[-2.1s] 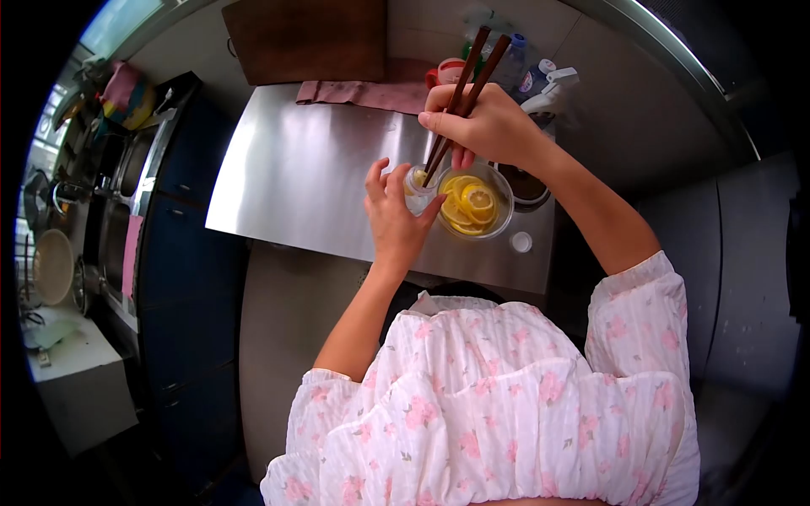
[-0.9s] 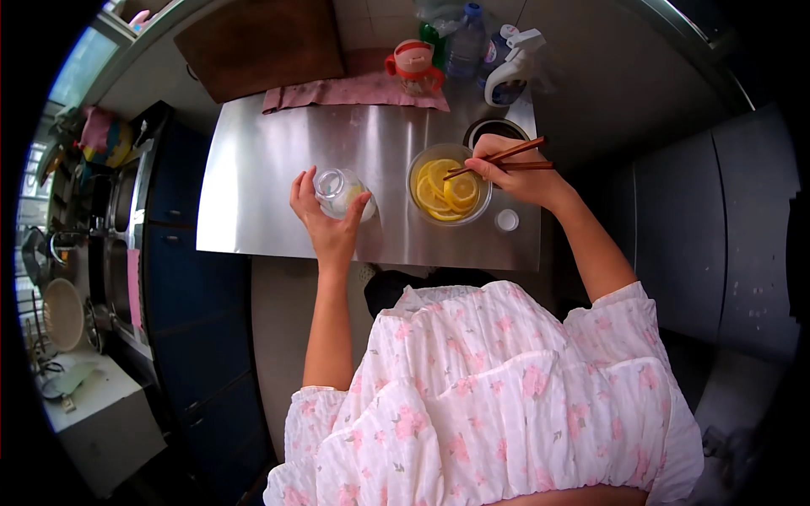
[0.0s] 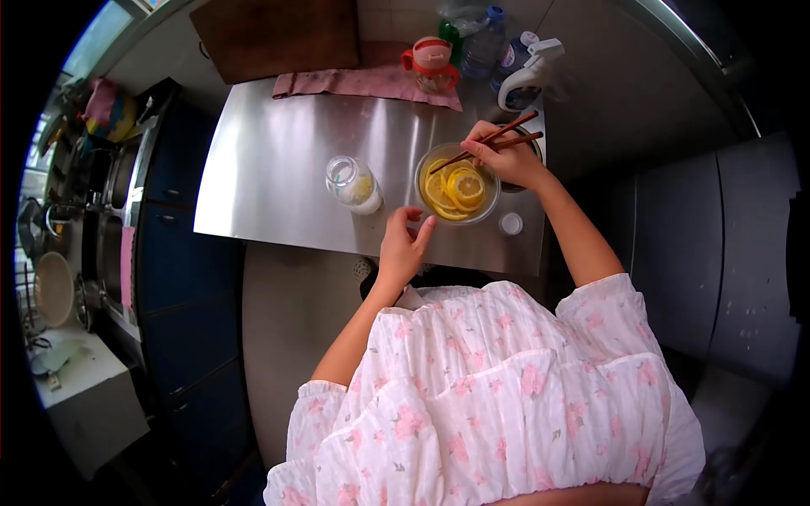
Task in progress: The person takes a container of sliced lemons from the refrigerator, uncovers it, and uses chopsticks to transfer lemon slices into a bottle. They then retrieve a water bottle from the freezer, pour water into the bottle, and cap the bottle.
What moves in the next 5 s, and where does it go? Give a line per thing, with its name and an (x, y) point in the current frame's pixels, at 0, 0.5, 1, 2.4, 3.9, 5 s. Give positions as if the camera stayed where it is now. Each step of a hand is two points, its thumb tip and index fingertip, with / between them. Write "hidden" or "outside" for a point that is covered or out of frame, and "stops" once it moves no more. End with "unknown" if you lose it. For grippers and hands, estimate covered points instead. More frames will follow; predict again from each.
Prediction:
pair of brown wooden chopsticks: (487, 145) (502, 161) (528, 181) (548, 186) (552, 207) (549, 162)
lemon slice: hidden hidden (455, 171) (467, 180) (473, 185) (466, 174)
left hand: (430, 220)/(418, 216) (439, 216)/(421, 211) (437, 217)/(421, 212) (433, 210)/(427, 196) (458, 196)/(459, 191) (451, 180)/(444, 180)
right hand: (465, 148)/(472, 151) (509, 150)/(504, 155) (541, 170)/(534, 174) (558, 172)/(550, 178) (545, 191)/(535, 196) (544, 148)/(535, 154)

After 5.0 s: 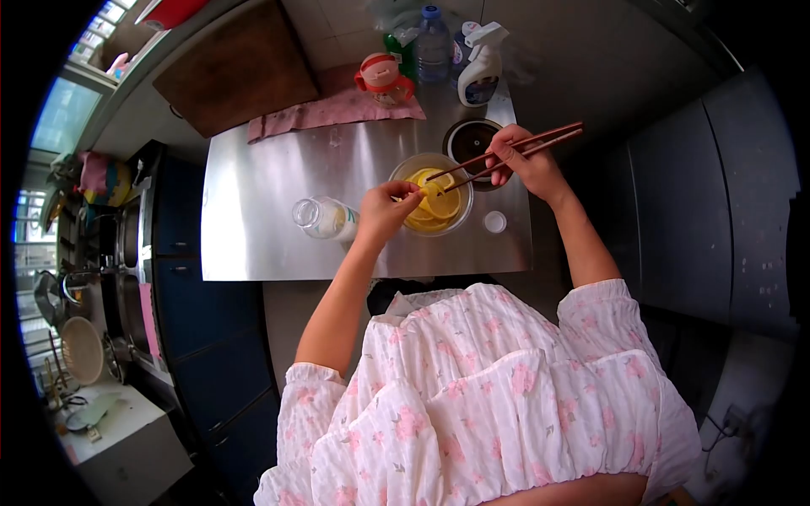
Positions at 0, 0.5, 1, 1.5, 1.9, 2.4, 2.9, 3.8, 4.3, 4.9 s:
clear plastic bottle: (325, 219) (325, 219) (325, 219) (325, 219) (325, 219) (325, 219) (325, 219) (336, 212) (356, 199) (383, 194)
pair of brown wooden chopsticks: (509, 156) (498, 167) (512, 161) (507, 161) (499, 176) (509, 191) (516, 185) (518, 159) (462, 151) (495, 146)
lemon slice: (334, 220) (334, 220) (334, 220) (334, 220) (334, 220) (334, 220) (334, 220) (336, 223) (347, 207) hidden
lemon slice: (429, 186) (417, 164) (432, 187) (433, 198) (432, 200) (432, 202) (438, 193) (436, 165) (382, 182) (402, 181)
left hand: (419, 194)/(414, 194) (414, 178)/(417, 179) (422, 194)/(419, 195) (422, 202)/(418, 195) (422, 204)/(420, 200) (422, 207)/(418, 201) (417, 218)/(412, 205) (358, 222)/(314, 196) (372, 214)/(339, 179) (387, 216)/(367, 174)
right hand: (499, 143)/(494, 150) (517, 158)/(503, 159) (520, 141)/(515, 147) (501, 146)/(500, 156) (477, 171)/(481, 179) (496, 178)/(495, 188) (522, 167)/(516, 178) (531, 136)/(524, 148) (480, 119)/(476, 131) (485, 119)/(484, 136)

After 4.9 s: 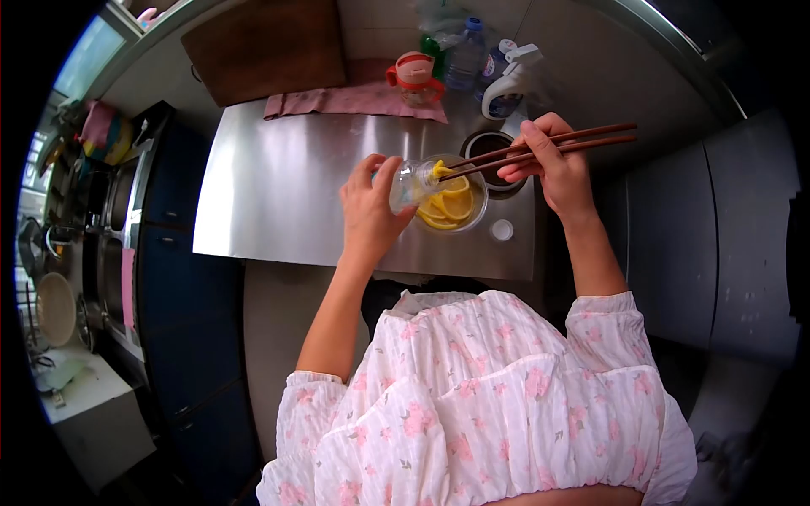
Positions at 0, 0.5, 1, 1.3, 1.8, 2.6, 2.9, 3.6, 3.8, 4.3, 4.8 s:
clear plastic bottle: (410, 183) (429, 177) (422, 179) (418, 178) (412, 176) (372, 182) (355, 183) stops
pair of brown wooden chopsticks: (534, 151) (518, 148) (537, 137) (546, 140) (558, 154) (526, 180) (491, 169) (467, 231) (457, 239) (494, 221) (520, 207)
lemon slice: (438, 171) (432, 170) (432, 173) hidden hidden (369, 199) (366, 193) stops
left hand: (409, 206)/(400, 161) (429, 201)/(420, 153) (424, 200)/(410, 154) unknown
right hand: (530, 125)/(525, 140) (481, 137)/(484, 148) (511, 117)/(507, 128) (530, 115)/(525, 130) (546, 133)/(540, 147) (506, 168)/(505, 169) (466, 166)/(470, 167) (447, 241)/(453, 227) (439, 245)/(447, 237) (476, 212)/(482, 213) (511, 197)/(509, 197)

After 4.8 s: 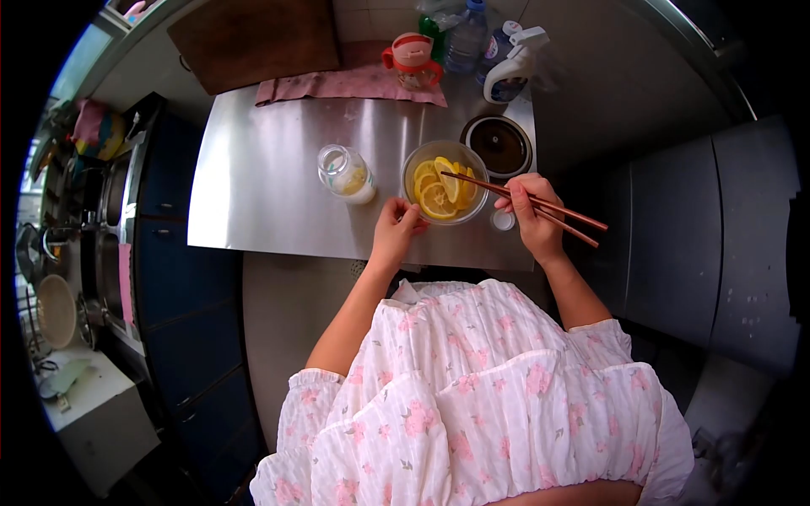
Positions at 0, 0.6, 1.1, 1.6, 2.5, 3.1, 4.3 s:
pair of brown wooden chopsticks: (523, 201) (470, 214) (491, 222) (472, 204) (476, 200) (465, 125) (398, 118)
clear round container of lemon slices: (444, 182) (444, 182) (444, 182) (443, 184) (450, 191) (415, 133) hidden
left hand: (416, 204)/(413, 208) (414, 205)/(413, 208) (417, 205)/(411, 208) (419, 204)/(408, 187) (428, 209)/(420, 191) (390, 185)/(403, 161) unknown
right hand: (513, 190)/(511, 190) (451, 208)/(456, 203) (467, 218)/(477, 217) (451, 201)/(459, 195) (453, 204)/(456, 198) (417, 156)/(426, 137) (365, 153)/(374, 136)

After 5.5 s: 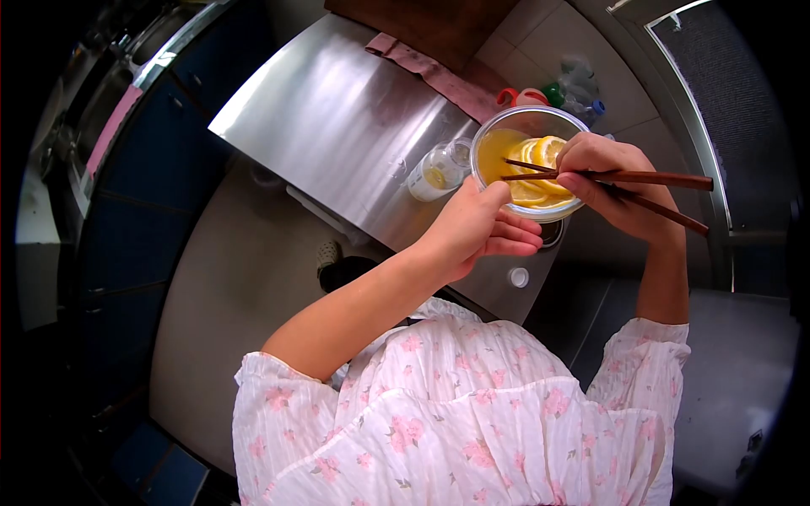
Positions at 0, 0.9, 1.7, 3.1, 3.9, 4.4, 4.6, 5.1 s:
pair of brown wooden chopsticks: (602, 182) (599, 181) (624, 167) (603, 160) stops
right hand: (561, 184)/(571, 174) (557, 183)/(568, 175) (593, 161)/(594, 157) (556, 143)/(569, 152) stops

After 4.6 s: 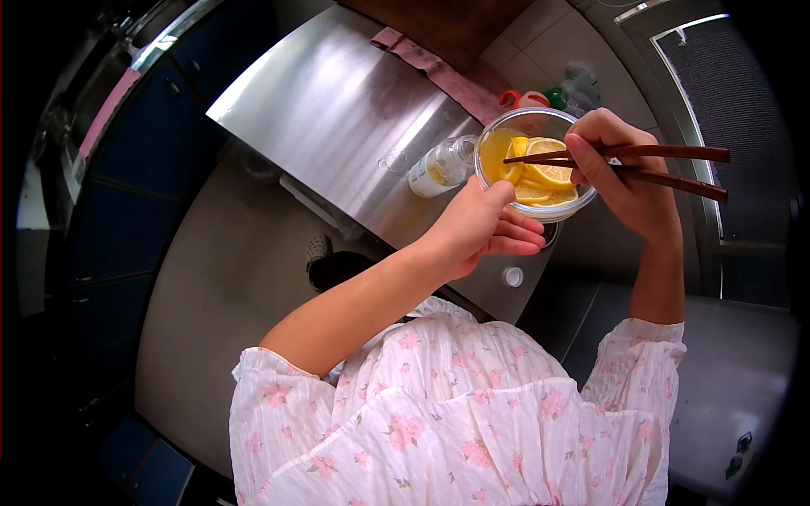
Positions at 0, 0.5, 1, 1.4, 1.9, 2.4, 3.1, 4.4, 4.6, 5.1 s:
pair of brown wooden chopsticks: (614, 162) (615, 161) (617, 163) (624, 173) (633, 187) (561, 248) (560, 263) (535, 287) (546, 288) (528, 295)
clear round container of lemon slices: (536, 164) (536, 163) (537, 163) (542, 169) (543, 178) (509, 228) (492, 234) stops
right hand: (569, 145)/(581, 154) (570, 144)/(584, 155) (574, 145)/(588, 155) (591, 151)/(597, 162) (609, 168)/(609, 176) (555, 238)/(549, 237) (561, 252)/(554, 251) (521, 286)/(533, 284) (531, 283)/(543, 282) (508, 294)/(522, 286)

